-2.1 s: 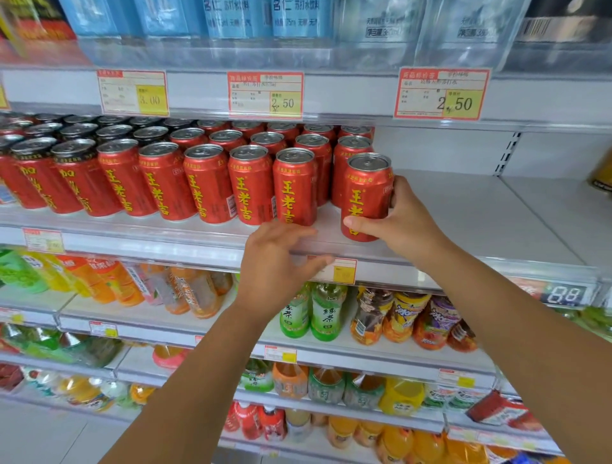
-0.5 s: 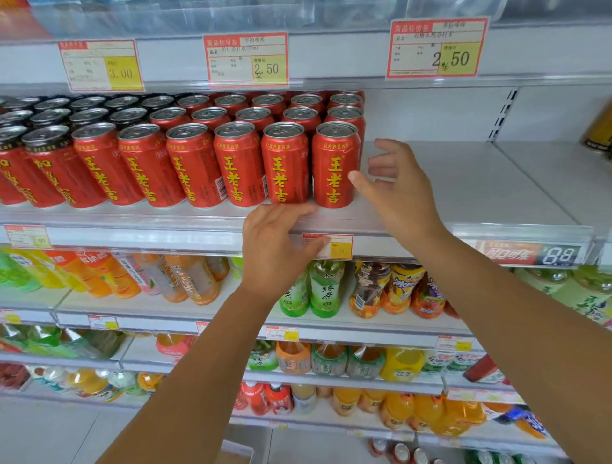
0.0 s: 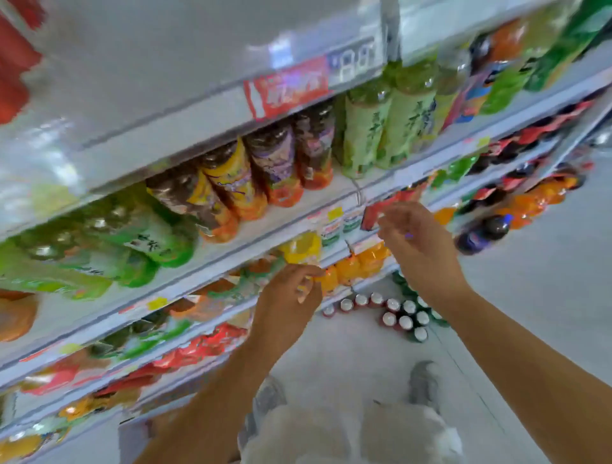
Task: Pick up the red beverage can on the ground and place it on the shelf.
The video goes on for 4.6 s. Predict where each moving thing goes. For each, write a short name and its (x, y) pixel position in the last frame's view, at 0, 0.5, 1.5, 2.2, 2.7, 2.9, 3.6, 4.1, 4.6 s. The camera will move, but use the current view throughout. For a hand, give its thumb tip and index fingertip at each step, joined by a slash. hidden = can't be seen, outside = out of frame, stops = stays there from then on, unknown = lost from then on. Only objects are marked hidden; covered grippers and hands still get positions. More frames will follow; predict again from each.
red Wanglaoji can: (389, 320) (389, 320) (385, 322) (413, 282) (347, 110) (243, 2) outside outside outside
red Wanglaoji can: (329, 310) (329, 310) (341, 314) (357, 281) (243, 176) (105, 144) (4, 145) (9, 154) outside
left hand: (320, 284)/(327, 278) (354, 338)/(351, 328) (353, 317)/(346, 300) (383, 287)/(367, 259) (250, 203)/(181, 107) outside outside outside outside
right hand: (384, 223)/(379, 213) (406, 327)/(405, 320) (381, 327)/(388, 315) (400, 290)/(420, 264) (328, 140)/(382, 13) (178, 4)/outside outside outside outside

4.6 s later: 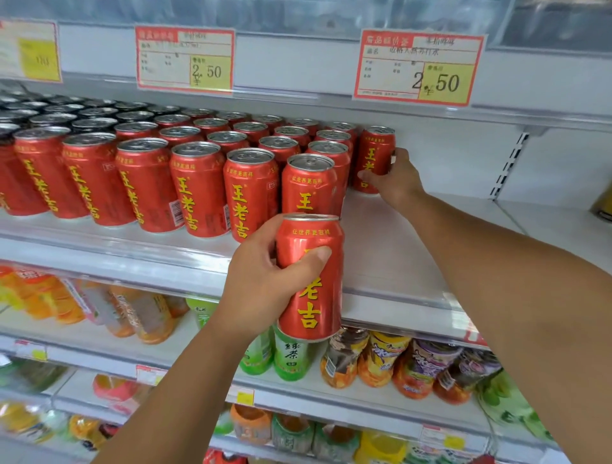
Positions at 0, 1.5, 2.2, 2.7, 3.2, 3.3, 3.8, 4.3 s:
red Wanglaoji can: (310, 276) (385, 183) (372, 172) (372, 165) stops
left hand: (326, 251)/(326, 226) (346, 295)/(328, 266) (343, 294)/(326, 268) (456, 441)/(461, 421) outside outside outside outside
right hand: (358, 171)/(388, 150) (366, 198)/(395, 169) (355, 184)/(388, 170) (557, 323)/(562, 308) outside outside outside outside

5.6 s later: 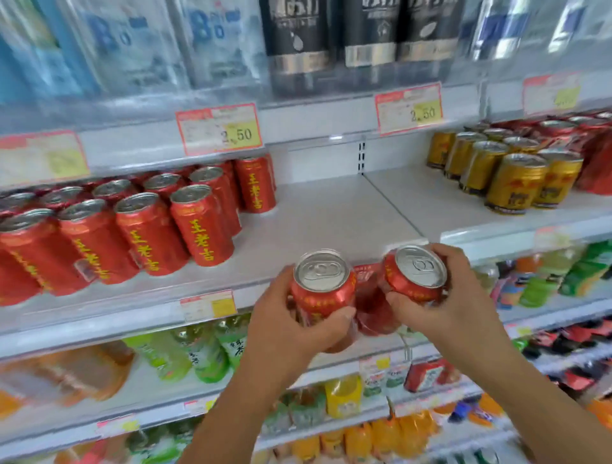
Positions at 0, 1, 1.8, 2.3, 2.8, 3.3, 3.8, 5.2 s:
red Wanglaoji can: (402, 287) (282, 214) (257, 198) (254, 178) stops
red Wanglaoji can: (324, 297) (190, 273) (189, 272) (195, 267) (256, 219) (244, 221) (253, 206) (253, 206)
left hand: (348, 322)/(329, 279) (195, 259)/(198, 248) (200, 257)/(201, 246) (212, 251)/(208, 236) (246, 257)/(223, 229) (243, 287)/(230, 272) (316, 318)/(318, 300) outside
right hand: (385, 305)/(413, 262) (272, 225)/(289, 181) (244, 208)/(270, 182) (257, 258)/(249, 211) (249, 247)/(268, 204) (239, 243)/(265, 200) (355, 243)/(355, 232) outside

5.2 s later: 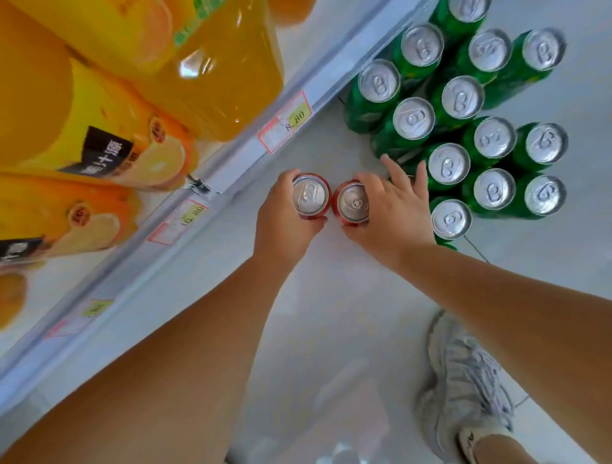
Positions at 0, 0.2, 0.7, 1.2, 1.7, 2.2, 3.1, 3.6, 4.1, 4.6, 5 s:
red Wanglaoji can: (353, 203) (369, 205) hidden hidden hidden hidden hidden hidden hidden hidden hidden
red Wanglaoji can: (311, 195) (300, 228) hidden hidden hidden hidden hidden hidden hidden hidden hidden
left hand: (328, 221)/(301, 180) (333, 247)/(299, 211) unknown
right hand: (346, 223)/(361, 177) (346, 233)/(376, 181) unknown

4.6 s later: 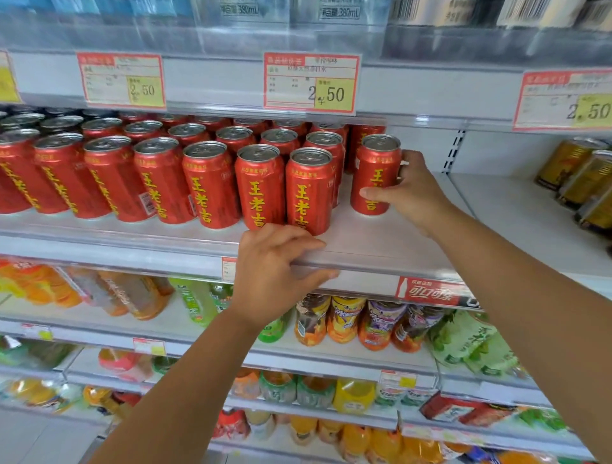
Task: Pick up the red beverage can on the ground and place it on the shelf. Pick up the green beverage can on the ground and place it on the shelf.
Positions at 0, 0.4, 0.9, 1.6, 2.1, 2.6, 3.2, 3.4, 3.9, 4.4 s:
red Wanglaoji can: (376, 174) (367, 161) (371, 143) stops
red Wanglaoji can: outside outside outside outside outside outside outside outside outside (590, 440)
green Sprite can: hidden hidden hidden outside outside outside outside outside outside (472, 392)
left hand: (337, 268)/(322, 242) (338, 268)/(323, 246) (339, 268)/(324, 247) outside outside outside outside outside outside (497, 434)/(492, 364)
right hand: (360, 195)/(390, 157) (355, 175)/(385, 147) (354, 177)/(385, 156) outside outside outside outside outside outside (565, 462)/(605, 421)

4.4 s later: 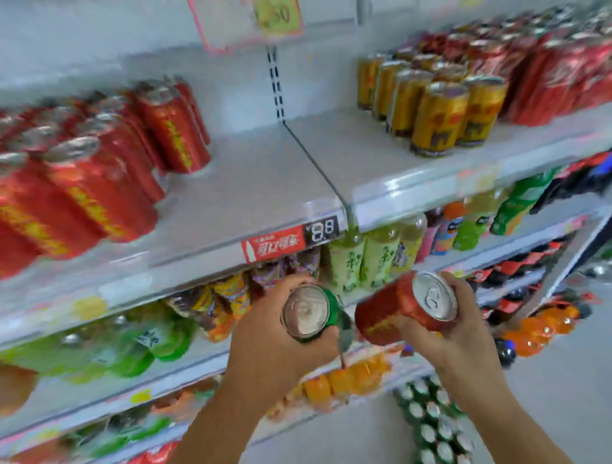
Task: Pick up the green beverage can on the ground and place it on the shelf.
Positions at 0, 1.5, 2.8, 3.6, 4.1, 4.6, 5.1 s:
red Wanglaoji can: (405, 307) (174, 148) stops
green Sprite can: (317, 316) (48, 278) (228, 160) (230, 147) (216, 109) (212, 105) (227, 126)
left hand: (341, 341)/(326, 283) (75, 244)/(61, 222) (226, 237)/(206, 225) (218, 225)/(197, 214) (214, 224)/(194, 218) (214, 225)/(194, 219) (333, 293)/(338, 281)
right hand: (394, 333)/(416, 285) (164, 159)/(187, 130) (226, 189)/(239, 146) (228, 174)/(251, 132) (219, 127)/(237, 104) (214, 126)/(233, 102) (379, 178)/(374, 166)

